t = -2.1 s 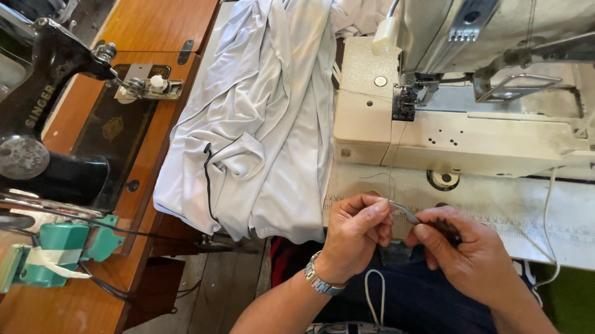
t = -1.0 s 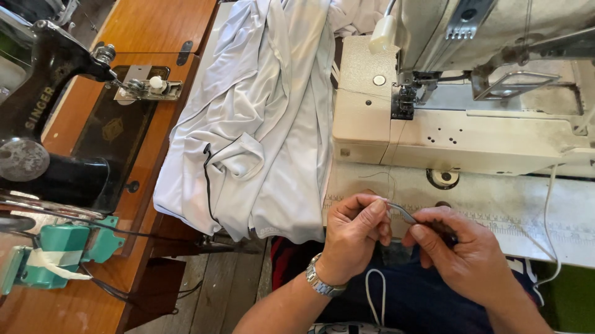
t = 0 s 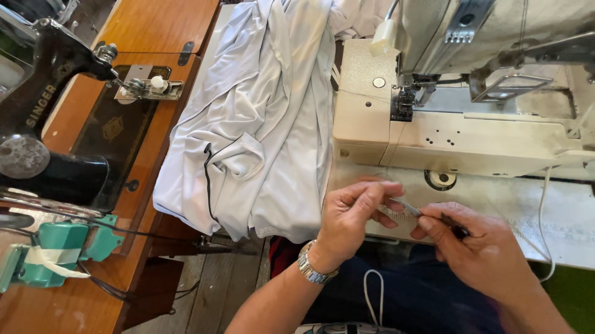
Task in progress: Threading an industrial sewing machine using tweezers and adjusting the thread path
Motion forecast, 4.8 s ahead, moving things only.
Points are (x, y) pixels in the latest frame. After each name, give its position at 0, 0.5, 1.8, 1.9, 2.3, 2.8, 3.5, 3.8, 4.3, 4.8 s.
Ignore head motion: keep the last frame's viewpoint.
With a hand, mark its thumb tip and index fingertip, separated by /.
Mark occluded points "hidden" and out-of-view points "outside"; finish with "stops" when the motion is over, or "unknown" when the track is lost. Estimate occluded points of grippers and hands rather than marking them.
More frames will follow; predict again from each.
curved metal tweezers: (416, 212) (435, 155) (439, 121) stops
dark thread snips: (455, 228) (478, 170) (473, 122) stops
thin sewing thread: (390, 172) (398, 142) (406, 132) (406, 133) stops
left hand: (379, 189)/(397, 190) (343, 111)/(356, 97) (378, 106)/(407, 92) (378, 106)/(408, 93) (375, 107)/(404, 95) (373, 108)/(403, 95) (370, 107)/(401, 94) stops
right hand: (425, 224)/(418, 221) (446, 166)/(441, 167) (442, 124)/(458, 171) (443, 124)/(456, 170) (447, 126)/(467, 178) (448, 126)/(469, 179) (447, 126)/(473, 184) (446, 125)/(473, 182) (446, 124)/(468, 179) (444, 123)/(461, 173)

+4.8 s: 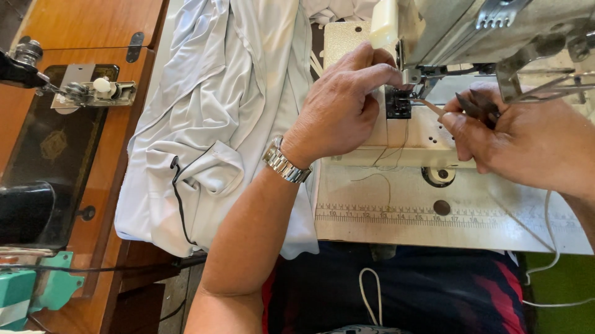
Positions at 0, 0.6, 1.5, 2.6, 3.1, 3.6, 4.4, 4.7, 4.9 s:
curved metal tweezers: (439, 111) (439, 111) (440, 111) (439, 111) (439, 112) (441, 113) (437, 127) stops
dark thread snips: (480, 109) (479, 108) (480, 107) (479, 106) (481, 104) (485, 105) (481, 130) (479, 133) (479, 135)
left hand: (359, 103)/(399, 88) (358, 102)/(397, 88) (358, 102)/(398, 88) (353, 101)/(396, 87) (355, 101)/(394, 89) (355, 102)/(396, 89) (409, 125)/(411, 107) (406, 121)/(408, 113) (406, 121)/(406, 114)
right hand: (447, 116)/(467, 170) (444, 116)/(479, 179) (448, 116)/(475, 177) (444, 115)/(471, 170) (451, 117)/(456, 143) (453, 120)/(450, 126) (445, 132)/(444, 133) stops

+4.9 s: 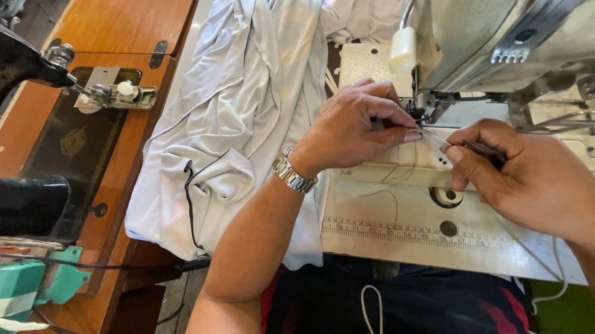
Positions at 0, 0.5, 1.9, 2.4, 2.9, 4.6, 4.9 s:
curved metal tweezers: (444, 146) (444, 147) (470, 134) (457, 140) (456, 138) (454, 139) (452, 130)
dark thread snips: (487, 153) (488, 154) hidden (498, 144) (497, 142) hidden (496, 125)
left hand: (417, 135)/(417, 129) (416, 138)/(412, 133) (407, 111)/(409, 111) (379, 120)/(416, 109) (374, 125)/(414, 111) (361, 93)/(382, 83) (337, 62)/(343, 43)
right hand: (453, 153)/(451, 148) (452, 155)/(450, 151) (476, 145)/(478, 142) (462, 144)/(466, 153) (461, 144)/(465, 154) (449, 142)/(452, 154) (458, 132)/(460, 143)

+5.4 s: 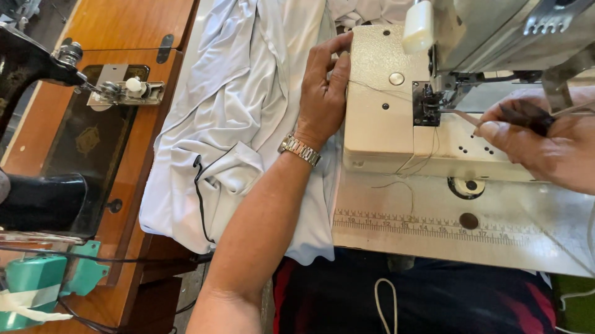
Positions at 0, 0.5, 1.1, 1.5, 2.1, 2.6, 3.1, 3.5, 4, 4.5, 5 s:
dark thread snips: (527, 117) (534, 117) (534, 116) (533, 114) (533, 113) (536, 112) (536, 112) (539, 111) (541, 112) stops
thin sewing thread: (436, 140) (439, 141) (440, 141) (440, 141) (441, 142) (442, 142) stops

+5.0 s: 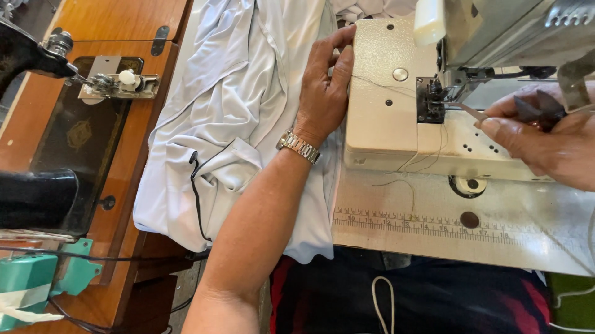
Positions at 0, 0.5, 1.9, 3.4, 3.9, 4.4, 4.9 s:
left hand: (347, 51)/(352, 29) (347, 53)/(352, 30) (383, 103)/(442, 93) (381, 105)/(442, 92) (381, 105)/(442, 92) (377, 98)/(438, 82) (374, 98)/(435, 86)
right hand: (489, 121)/(492, 123) (490, 122)/(489, 122) (484, 122)/(489, 134) (481, 123)/(485, 125) (482, 120)/(482, 132) (484, 118)/(486, 124) (483, 118)/(489, 123)

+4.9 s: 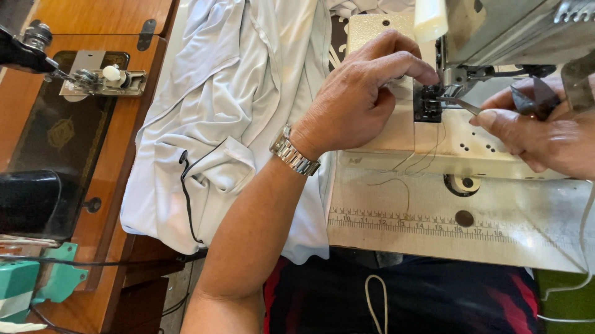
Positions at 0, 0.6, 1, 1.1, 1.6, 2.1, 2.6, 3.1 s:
curved metal tweezers: (475, 110) (475, 110) (476, 109) (476, 109) (476, 111) (481, 152) (483, 223) (454, 189)
dark thread snips: (536, 98) (536, 98) (536, 98) (537, 98) (539, 101) (557, 161) (529, 237) (473, 211)
thin sewing thread: (440, 136) (439, 136) (439, 136) (439, 136) (440, 136) (437, 157) (437, 157) hidden
left hand: (370, 94)/(432, 82) (369, 95)/(431, 83) (370, 93)/(431, 83) (370, 93)/(431, 84) (372, 92)/(431, 84) (404, 125)/(436, 109) (435, 271)/(442, 267) (386, 274)/(398, 277)
right hand: (478, 115)/(484, 120) (481, 112)/(481, 123) (482, 109)/(480, 123) (482, 110)/(476, 124) (485, 113)/(475, 125) (499, 174)/(485, 167) (500, 237)/(480, 233) (463, 207)/(463, 190)

